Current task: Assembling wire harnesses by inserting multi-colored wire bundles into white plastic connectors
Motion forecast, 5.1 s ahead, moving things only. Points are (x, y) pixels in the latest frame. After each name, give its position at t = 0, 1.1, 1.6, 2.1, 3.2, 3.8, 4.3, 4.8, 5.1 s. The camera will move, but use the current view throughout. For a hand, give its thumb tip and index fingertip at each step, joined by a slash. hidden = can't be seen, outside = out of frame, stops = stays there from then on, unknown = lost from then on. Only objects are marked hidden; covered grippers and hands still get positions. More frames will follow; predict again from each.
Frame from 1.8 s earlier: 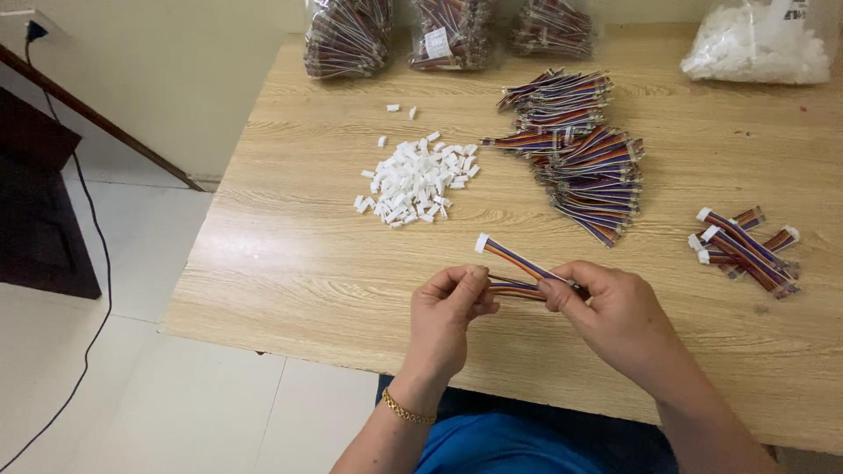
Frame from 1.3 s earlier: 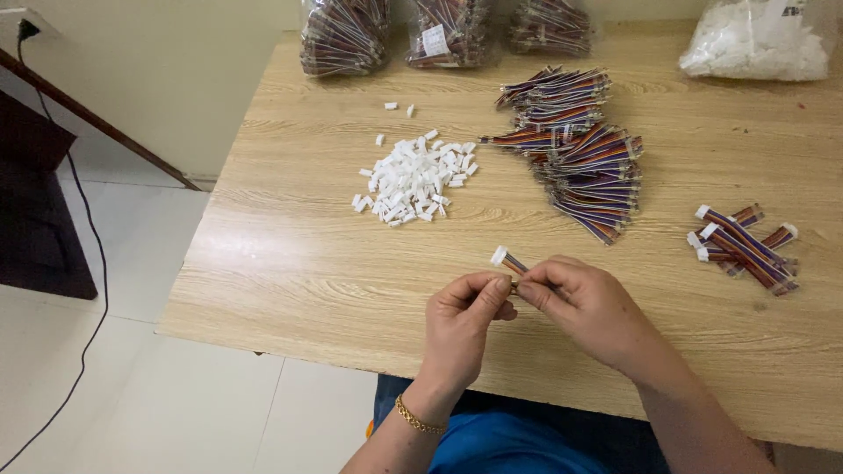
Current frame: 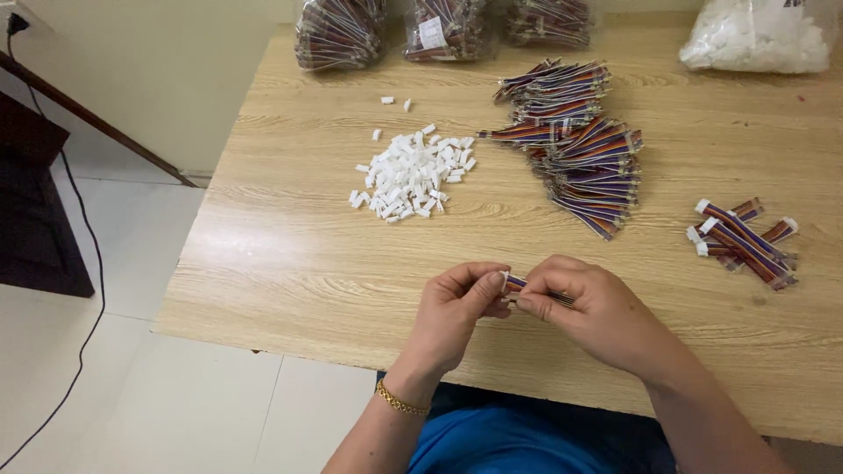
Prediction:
multi-colored wire bundle: hidden hidden hidden hidden hidden hidden (592, 140) (572, 139) (583, 127)
left hand: (502, 273)/(508, 267) (490, 287)/(499, 278) (496, 284)/(503, 276) (498, 282)/(505, 276) (506, 280)/(511, 272) (487, 274)/(490, 267) (481, 273)/(482, 263) (485, 275)/(487, 267) (492, 277)/(494, 265)
right hand: (521, 300)/(524, 310) (522, 300)/(536, 311) (525, 298)/(534, 306) (525, 296)/(538, 311) (530, 288)/(537, 301) (518, 286)/(515, 286) (629, 123)/(622, 125) (595, 113)/(606, 113) (612, 100)/(618, 110)

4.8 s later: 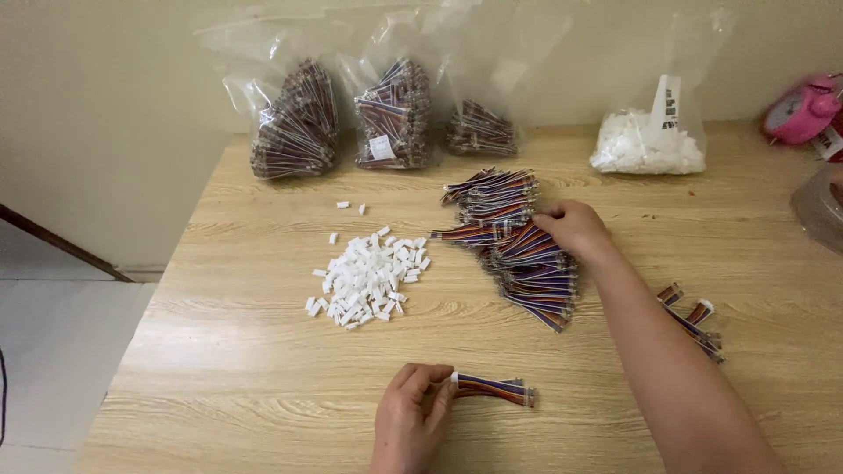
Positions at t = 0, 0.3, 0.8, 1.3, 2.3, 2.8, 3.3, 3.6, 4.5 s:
multi-colored wire harness with white connector: (490, 384) (492, 386) (506, 416) stops
multi-colored wire bundle: (516, 237) (524, 229) (510, 275) (494, 366) (507, 371) (498, 379) (482, 393) (478, 390) (492, 364)
left hand: (451, 383)/(452, 373) (458, 385)/(459, 372) (503, 360)/(475, 322) (498, 378)/(505, 369) (501, 383)/(508, 384) (470, 392)/(472, 395) (480, 405)/(476, 403) (471, 399)/(469, 398) (437, 340)/(435, 327)
right hand: (533, 216)/(542, 213) (545, 208)/(552, 214) (545, 250)/(542, 237) (522, 356)/(514, 336) (524, 358)/(519, 350) (522, 366)/(514, 345) (493, 394)/(496, 391) (484, 394)/(484, 392) (487, 369)/(489, 376)

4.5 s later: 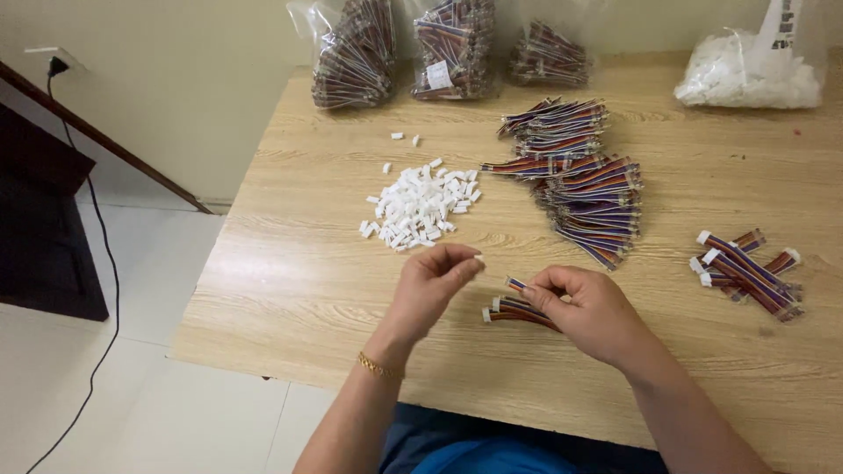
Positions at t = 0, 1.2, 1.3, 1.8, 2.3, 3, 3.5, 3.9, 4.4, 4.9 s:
multi-colored wire bundle: (533, 291) (527, 309) stops
white plastic connector: (478, 258) (498, 296) (498, 297) (501, 297) stops
left hand: (480, 265)/(479, 254) (489, 291)/(498, 281) (490, 292)/(498, 282) (492, 292)/(501, 282) (495, 298)/(498, 284) (497, 298)/(500, 286) (499, 300)/(501, 287) stops
right hand: (528, 294)/(529, 302) (534, 310)/(533, 323) (531, 310)/(532, 321) (531, 311)/(534, 322) (531, 309)/(534, 320) (531, 311)/(540, 323) (537, 309)/(538, 320) (536, 306)/(535, 317) (536, 309)/(540, 319) (539, 305)/(541, 321)

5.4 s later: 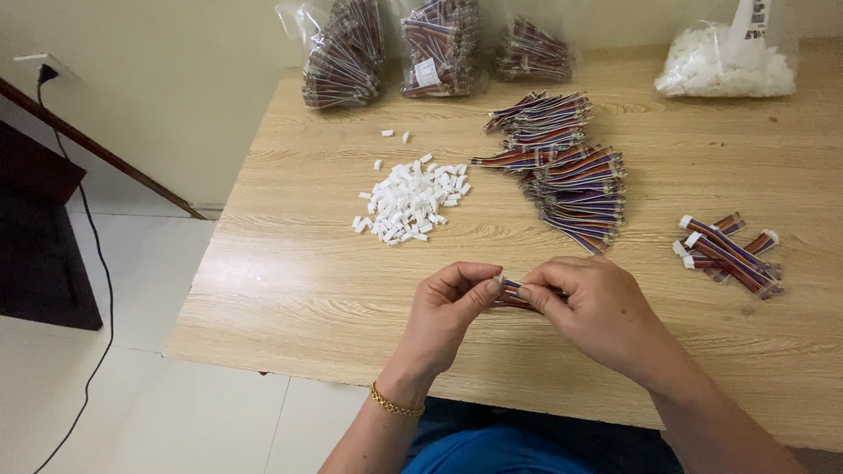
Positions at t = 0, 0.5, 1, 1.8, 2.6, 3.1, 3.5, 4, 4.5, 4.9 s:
multi-colored wire bundle: (519, 287) (517, 287) (519, 288) (517, 289) (517, 286) (531, 266) (530, 271) (522, 268) stops
white plastic connector: (499, 280) (498, 280) (501, 284) (500, 285) (503, 285) (507, 260) (505, 263) stops
left hand: (502, 282)/(503, 270) (500, 285)/(501, 273) (503, 287)/(504, 277) (508, 290)/(508, 278) (512, 289)/(515, 278) (485, 266)/(490, 253) (509, 279)/(511, 279) (510, 279)/(511, 280) (508, 280)/(511, 277) (503, 280)/(506, 282)
right hand: (525, 287)/(524, 296) (523, 288)/(527, 299) (525, 289)/(532, 299) (525, 290)/(534, 302) (522, 286)/(529, 297) (528, 263)/(524, 275) (526, 268)/(527, 277) (521, 270)/(518, 276) (519, 283)/(518, 289) (520, 280)/(522, 289)

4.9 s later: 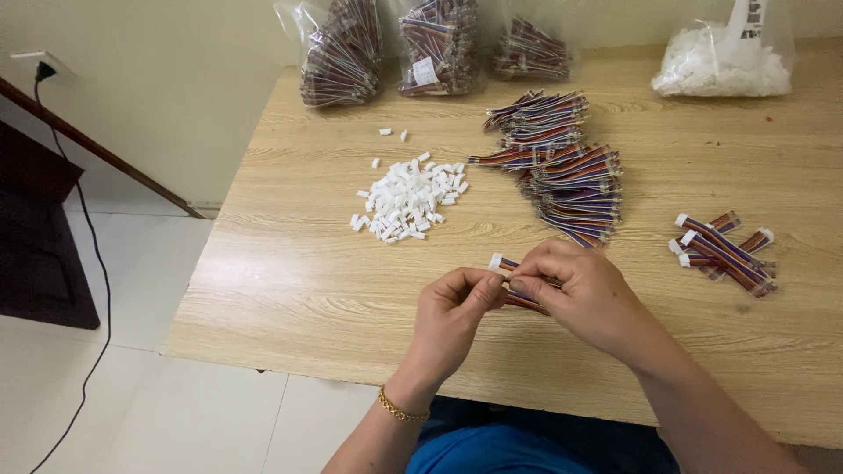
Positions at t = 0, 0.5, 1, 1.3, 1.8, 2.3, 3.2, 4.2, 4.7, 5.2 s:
multi-colored wire bundle: (518, 269) (515, 279) (514, 281) (513, 282) (515, 282) (515, 284) (514, 282) (514, 283) (516, 288) (522, 299)
white plastic connector: (495, 262) (494, 273) (490, 277) (489, 281) (494, 281) (494, 282) (496, 280) (497, 280) (497, 291) (509, 302)
left hand: (499, 278)/(502, 280) (498, 272)/(500, 266) (485, 276)/(493, 270) (483, 277)/(493, 271) (485, 277)/(495, 272) (487, 278)/(497, 272) (485, 278)/(497, 271) (489, 281)/(494, 271) (488, 287)/(493, 278) (500, 298)/(503, 287)
right hand: (516, 278)/(518, 287) (511, 292)/(518, 302) (517, 296)/(524, 302) (516, 294)/(523, 303) (518, 292)/(528, 305) (518, 294)/(530, 306) (514, 289)/(529, 304) (518, 292)/(530, 303) (520, 293)/(525, 302) (523, 309)/(529, 316)

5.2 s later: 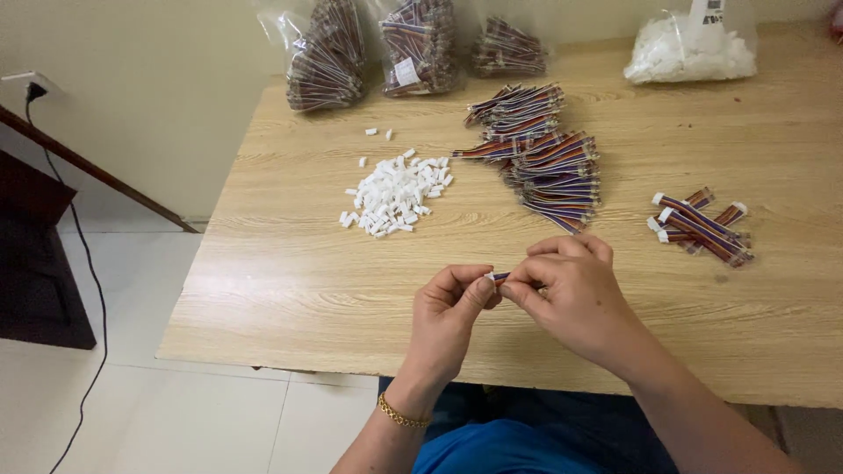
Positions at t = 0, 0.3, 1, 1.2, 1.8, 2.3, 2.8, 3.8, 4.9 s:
multi-colored wire bundle: (506, 278) (500, 277) (496, 264) (501, 269) stops
white plastic connector: (490, 278) (485, 272) (464, 262) (465, 267) (465, 280) stops
multi-colored wire bundle: hidden hidden (560, 147) (560, 147) (551, 137) (521, 205) (506, 245) (516, 263) (499, 293)
left hand: (485, 279)/(487, 268) (485, 278)/(486, 270) (465, 269)/(465, 264) (461, 273)/(463, 266) (462, 272)/(462, 258) (517, 242)/(503, 215) (500, 266)/(510, 266) (507, 275)/(512, 280) (497, 293)/(490, 294)
right hand: (506, 287)/(512, 294) (501, 283)/(505, 288) (594, 145)/(593, 143) (578, 131)/(594, 133) (574, 112)/(578, 112) (537, 180)/(531, 174) (525, 250)/(519, 224) (523, 251)/(524, 239) (510, 292)/(508, 288)

